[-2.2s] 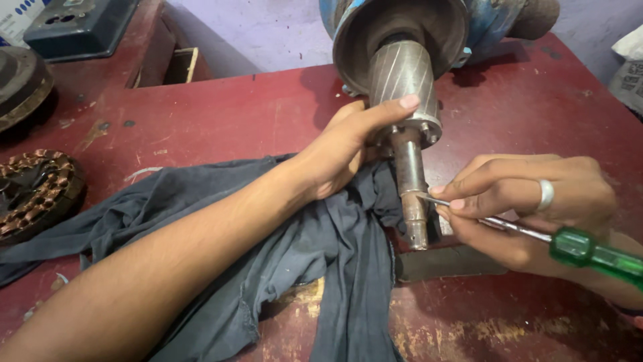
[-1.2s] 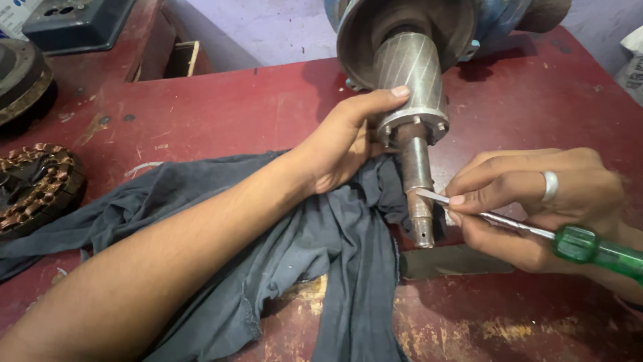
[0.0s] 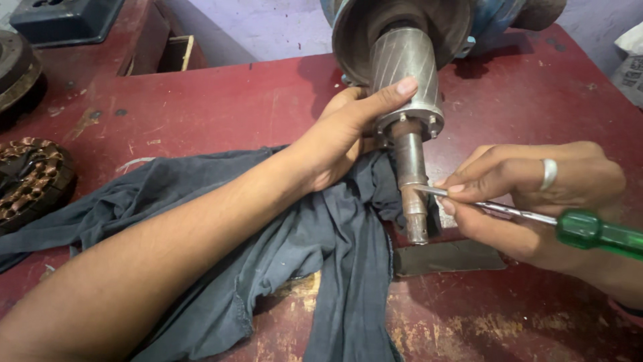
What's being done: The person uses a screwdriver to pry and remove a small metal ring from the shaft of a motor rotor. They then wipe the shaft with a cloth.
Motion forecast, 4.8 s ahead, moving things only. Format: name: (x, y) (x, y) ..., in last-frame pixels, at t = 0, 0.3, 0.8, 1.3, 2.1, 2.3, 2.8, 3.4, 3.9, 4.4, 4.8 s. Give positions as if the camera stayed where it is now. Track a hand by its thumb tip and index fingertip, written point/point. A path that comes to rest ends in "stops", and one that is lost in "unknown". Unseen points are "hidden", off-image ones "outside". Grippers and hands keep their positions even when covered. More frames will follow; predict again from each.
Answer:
green-handled screwdriver: (578, 228) (577, 227) (573, 215) (552, 226) (552, 226) (588, 218) (580, 218) (579, 225) (588, 214) (584, 224) (575, 221)
left hand: (405, 82)/(409, 94) (388, 82)/(412, 97) (392, 79)/(415, 101) (404, 78)/(406, 93) (399, 87)/(419, 103) (396, 89)/(418, 100) (409, 85)/(404, 92) (412, 82)/(408, 92) (405, 82)/(413, 91) (403, 86)/(425, 98) (416, 85)/(418, 93)
right hand: (451, 199)/(455, 200) (450, 196)/(458, 196) (452, 199)/(456, 195) (446, 202)/(457, 199) (447, 201)/(451, 197) (459, 193)/(459, 188) (460, 197)/(459, 187) (459, 199)/(462, 192) (459, 199)/(462, 193) (459, 203)/(458, 193) (456, 204)/(456, 193)

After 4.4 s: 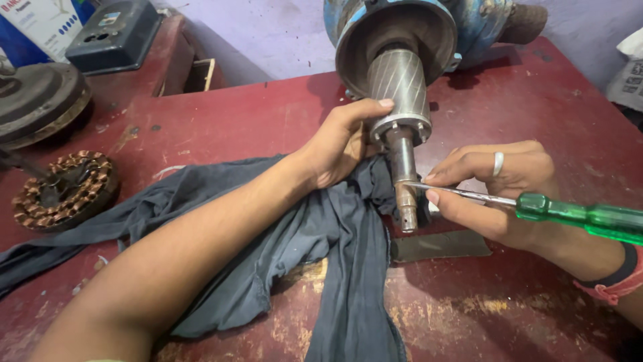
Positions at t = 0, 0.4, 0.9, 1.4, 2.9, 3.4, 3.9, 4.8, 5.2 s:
green-handled screwdriver: (532, 207) (525, 204) (529, 220) (532, 209) (535, 206) (520, 210) (529, 208) (523, 209) (542, 210)
left hand: (386, 101)/(408, 111) (396, 100)/(403, 107) (392, 100)/(398, 105) (389, 100)/(406, 110) (392, 100)/(380, 104) (377, 112)/(379, 60) (372, 187)/(429, 106) (387, 167)/(420, 100) (394, 162)/(414, 142)

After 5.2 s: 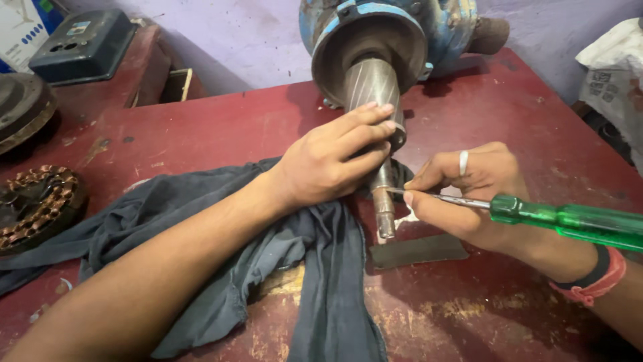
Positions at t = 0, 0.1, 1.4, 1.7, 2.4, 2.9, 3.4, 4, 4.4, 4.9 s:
green-handled screwdriver: (505, 208) (508, 200) (474, 217) (489, 194) (465, 214) (461, 220) (478, 207) (494, 207) (487, 208) (467, 220)
left hand: (368, 167)/(385, 147) (367, 166)/(389, 148) (369, 177)/(389, 159) (365, 188)/(396, 163) (359, 168)/(404, 112) (371, 168)/(400, 109) (366, 164)/(398, 112) (367, 193)/(402, 167) (373, 182)/(390, 160) (372, 185)/(389, 163)
right hand: (414, 195)/(415, 195) (411, 193)/(412, 195) (403, 201)/(404, 195) (412, 194)/(411, 191) (396, 200)/(399, 194) (399, 202)/(401, 196) (402, 196)/(406, 194) (412, 203)/(417, 201) (411, 208)/(420, 206) (406, 208)/(417, 204)

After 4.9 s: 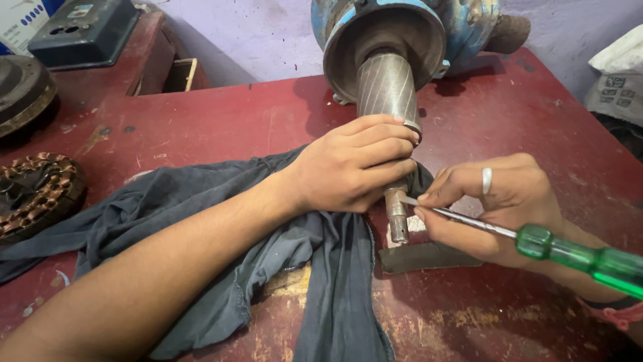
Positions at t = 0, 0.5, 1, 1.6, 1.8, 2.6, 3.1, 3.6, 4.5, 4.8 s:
green-handled screwdriver: (535, 241) (524, 259) (522, 254) (633, 167) (530, 123) (510, 170) (506, 174) stops
metal motor rotor with shaft: (390, 119) (389, 118) (390, 117) (401, 121) (404, 111) stops
dark grey cloth: (274, 237) (274, 237) (274, 237) (274, 237) (274, 237) (285, 240) (283, 240) (285, 247) stops
left hand: (391, 186)/(412, 163) (392, 187)/(413, 163) (389, 185)/(413, 161) (391, 160)/(399, 77) (397, 153)/(374, 50) (374, 172)/(372, 162) (376, 193)/(374, 174) (370, 219)/(386, 198) (394, 203)/(375, 195) (391, 207)/(381, 198)
right hand: (427, 212)/(439, 209) (423, 218)/(435, 209) (417, 214)/(430, 208) (500, 144)/(497, 138) (495, 143)/(492, 126) (486, 151)/(513, 154) (430, 208)/(427, 195) (444, 199)/(429, 198) (402, 191)/(399, 227) (405, 194)/(399, 227)

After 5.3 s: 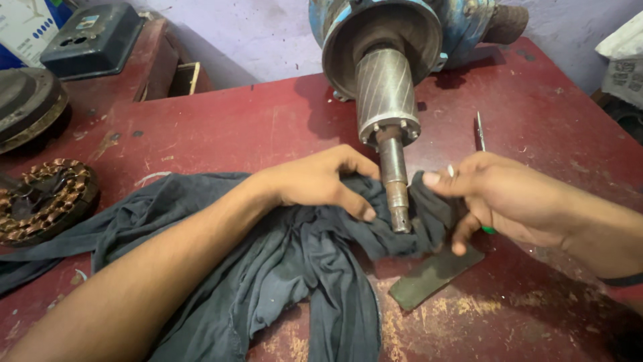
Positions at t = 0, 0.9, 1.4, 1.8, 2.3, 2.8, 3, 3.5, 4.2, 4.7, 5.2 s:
dark grey cloth: (281, 249) (287, 264) (286, 260) (288, 257) (288, 251) (283, 257) (286, 260) (285, 262) (281, 262) stops
sandpaper strip: (435, 275) (435, 275) (435, 275) (435, 275) (435, 275) (435, 275) (435, 275) (435, 275) (403, 287) (402, 304) (444, 211)
left hand: (367, 219)/(383, 204) (383, 225)/(373, 220) (378, 211)/(370, 208) (382, 246)/(376, 236) (353, 189)/(373, 190) (398, 187)/(381, 218) (403, 188)/(408, 215) (412, 191)/(408, 215) (400, 197)/(402, 211) (402, 194)/(401, 211) (408, 189)/(399, 213)
right hand: (428, 180)/(422, 214) (407, 204)/(404, 224) (391, 219)/(395, 239) (404, 204)/(411, 230) (426, 185)/(419, 190) (409, 194)/(404, 213) (408, 204)/(409, 216) (416, 209)/(419, 210) (430, 314)/(401, 286) (427, 313)/(412, 309) (467, 195)/(457, 195)

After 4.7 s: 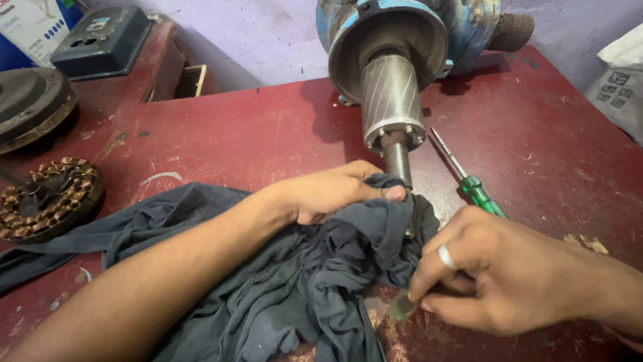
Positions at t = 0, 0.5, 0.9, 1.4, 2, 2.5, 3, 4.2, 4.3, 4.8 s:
dark grey cloth: (285, 258) (284, 255) (282, 256) (275, 263) stops
sandpaper strip: (409, 298) (451, 207) (478, 165) (473, 156) (439, 187) (409, 201) (405, 206) (408, 205) (404, 208) (403, 209)
left hand: (408, 192)/(406, 209) (413, 187)/(404, 211) (402, 191)/(405, 207) (365, 229)/(369, 230) (400, 205)/(383, 191) (403, 193)/(390, 214) (401, 199)/(392, 219) (388, 141)/(382, 198) (388, 142)/(384, 196) (394, 147)/(386, 199)
right hand: (432, 310)/(417, 306) (473, 194)/(463, 194) (499, 139)/(508, 149) (489, 138)/(487, 136) (456, 157)/(427, 177) (409, 205)/(415, 204) (405, 200)/(408, 222) (403, 190)/(394, 216) (394, 195)/(394, 218) (395, 192)/(397, 212)

